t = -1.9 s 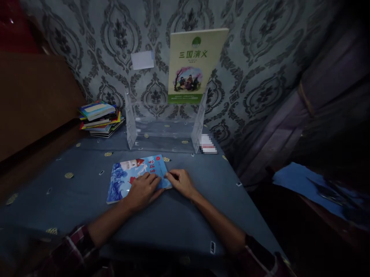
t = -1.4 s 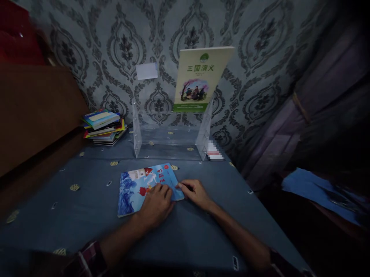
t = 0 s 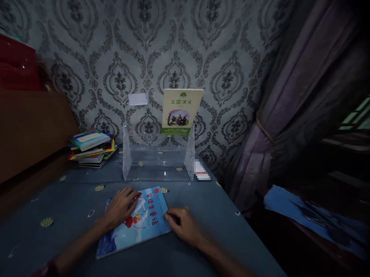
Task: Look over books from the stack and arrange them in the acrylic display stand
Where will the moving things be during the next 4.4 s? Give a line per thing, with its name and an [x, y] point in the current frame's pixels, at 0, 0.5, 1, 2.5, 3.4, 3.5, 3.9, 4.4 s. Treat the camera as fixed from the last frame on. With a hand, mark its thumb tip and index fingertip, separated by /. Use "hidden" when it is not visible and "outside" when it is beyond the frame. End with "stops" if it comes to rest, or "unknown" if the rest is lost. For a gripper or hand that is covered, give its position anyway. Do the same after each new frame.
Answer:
blue fairy tale book with red title: [136, 219] [140, 212] [137, 212] [146, 221] [147, 222] [150, 224] [155, 220] [158, 220]
left hand: [137, 199]/[139, 197] [143, 197]/[145, 196] [162, 238]/[160, 224] [128, 217]/[128, 208] [140, 197]/[138, 192] unknown
right hand: [165, 215]/[166, 226] [167, 207]/[170, 217] [168, 202]/[163, 200] [170, 201]/[163, 200] [163, 223]/[160, 208] [164, 222]/[162, 203] [170, 203]/[170, 192] [172, 201]/[162, 194]

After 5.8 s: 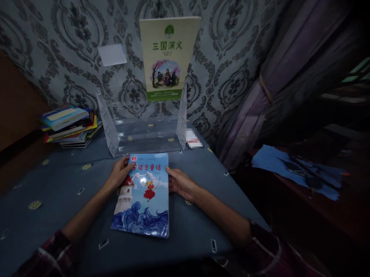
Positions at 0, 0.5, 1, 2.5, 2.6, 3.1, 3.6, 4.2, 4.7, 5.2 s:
blue fairy tale book with red title: [145, 191] [139, 191] [137, 192] [140, 191] [140, 195] [141, 189] [150, 181] [157, 162] [167, 69] [166, 23]
left hand: [140, 162]/[136, 159] [154, 183]/[151, 176] [158, 194]/[153, 188] [136, 187]/[141, 182] [135, 175]/[136, 166] [133, 161]/[133, 159] [134, 146]/[137, 150] [139, 155]/[141, 142] [141, 67]/[141, 51] [139, 7]/[136, 6]
right hand: [162, 166]/[158, 175] [159, 175]/[154, 177] [162, 171]/[161, 173] [158, 174]/[161, 171] [159, 170]/[162, 171] [160, 167]/[160, 165] [168, 154]/[168, 154] [171, 160]/[168, 152] [187, 80]/[187, 67] [185, 34]/[185, 12]

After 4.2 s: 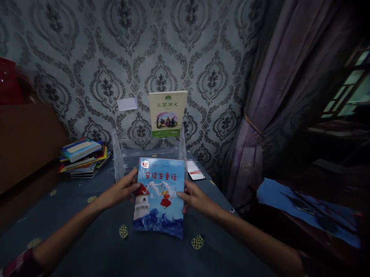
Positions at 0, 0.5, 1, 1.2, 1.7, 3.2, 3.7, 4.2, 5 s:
blue fairy tale book with red title: [160, 196] [168, 121] [167, 96] [167, 98] [168, 98] [168, 97] [170, 101] [166, 114] [167, 114]
left hand: [144, 188]/[146, 175] [149, 121]/[150, 111] [150, 92]/[148, 89] [151, 91]/[149, 90] [154, 92]/[151, 89] [156, 95]/[153, 90] unknown
right hand: [173, 195]/[170, 185] [182, 128]/[182, 120] [179, 101]/[178, 90] [177, 100]/[177, 91] [177, 99]/[178, 93] [179, 98]/[179, 94] [179, 105]/[181, 100] [184, 113]/[184, 108] [180, 118]/[177, 119]

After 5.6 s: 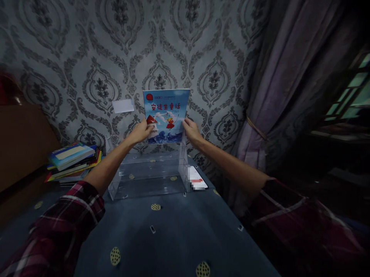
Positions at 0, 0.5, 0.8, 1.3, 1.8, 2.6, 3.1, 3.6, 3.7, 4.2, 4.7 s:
left hand: [152, 126]/[150, 120] [149, 127]/[147, 120] [136, 138]/[135, 128] [100, 174]/[104, 170] [69, 167]/[63, 158] [69, 164]/[69, 161] [69, 168]/[69, 161] [71, 164]/[71, 156] [71, 164]/[72, 157] [65, 167]/[71, 163] [80, 167]/[77, 155]
right hand: [180, 120]/[176, 122] [188, 119]/[181, 122] [192, 129]/[187, 131] outside unknown

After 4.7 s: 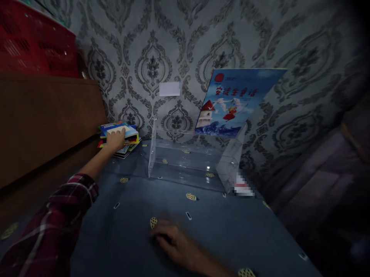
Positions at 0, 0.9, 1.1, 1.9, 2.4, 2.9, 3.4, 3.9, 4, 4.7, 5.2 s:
blue book with cream text panel: [120, 130] [117, 137] [117, 135] [116, 155] [123, 180] [122, 179] [127, 189] [155, 226] [163, 231] [178, 232] [180, 235]
left hand: [125, 141]/[123, 131] [113, 146]/[118, 136] [112, 145]/[116, 137] [109, 169]/[115, 159] [110, 200]/[121, 186] [122, 165]/[120, 162] [123, 172]/[119, 170] [140, 201]/[133, 194] [145, 208]/[140, 197] [158, 212]/[159, 202] [158, 209]/[156, 207]
right hand: [157, 237]/[148, 241] [157, 236]/[148, 240] [157, 236]/[148, 241] [157, 237]/[146, 242] [156, 236]/[147, 242] [157, 236]/[147, 241] [160, 225]/[151, 222] [171, 210]/[168, 211] [174, 209]/[172, 210] [159, 228]/[157, 208] [180, 230]/[176, 209]

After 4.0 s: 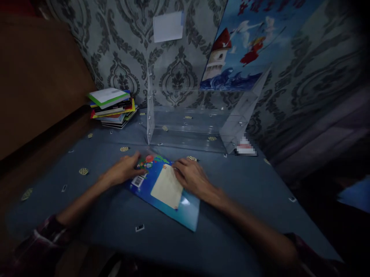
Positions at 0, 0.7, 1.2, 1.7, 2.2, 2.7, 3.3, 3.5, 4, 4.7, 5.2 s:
blue book with cream text panel: [165, 188] [179, 188] [181, 190] [180, 189] [180, 190] [180, 190] [182, 190] [183, 189] [183, 188] [179, 192] [180, 193]
left hand: [147, 171]/[142, 162] [160, 173]/[161, 165] [160, 171]/[158, 169] [152, 161]/[154, 158] [150, 160]/[153, 159] [152, 161]/[155, 160] [158, 168]/[158, 166] [171, 185]/[170, 174] [190, 224]/[191, 195] [154, 189]/[170, 187] [166, 180]/[167, 176]
right hand: [175, 170]/[173, 171] [162, 186]/[159, 170] [182, 186]/[177, 170] [173, 199]/[164, 186] [151, 192]/[143, 183] [154, 183]/[147, 171] [198, 175]/[189, 167] [199, 174]/[189, 167] [201, 174]/[190, 167] [210, 212]/[204, 204] [168, 163]/[159, 156]

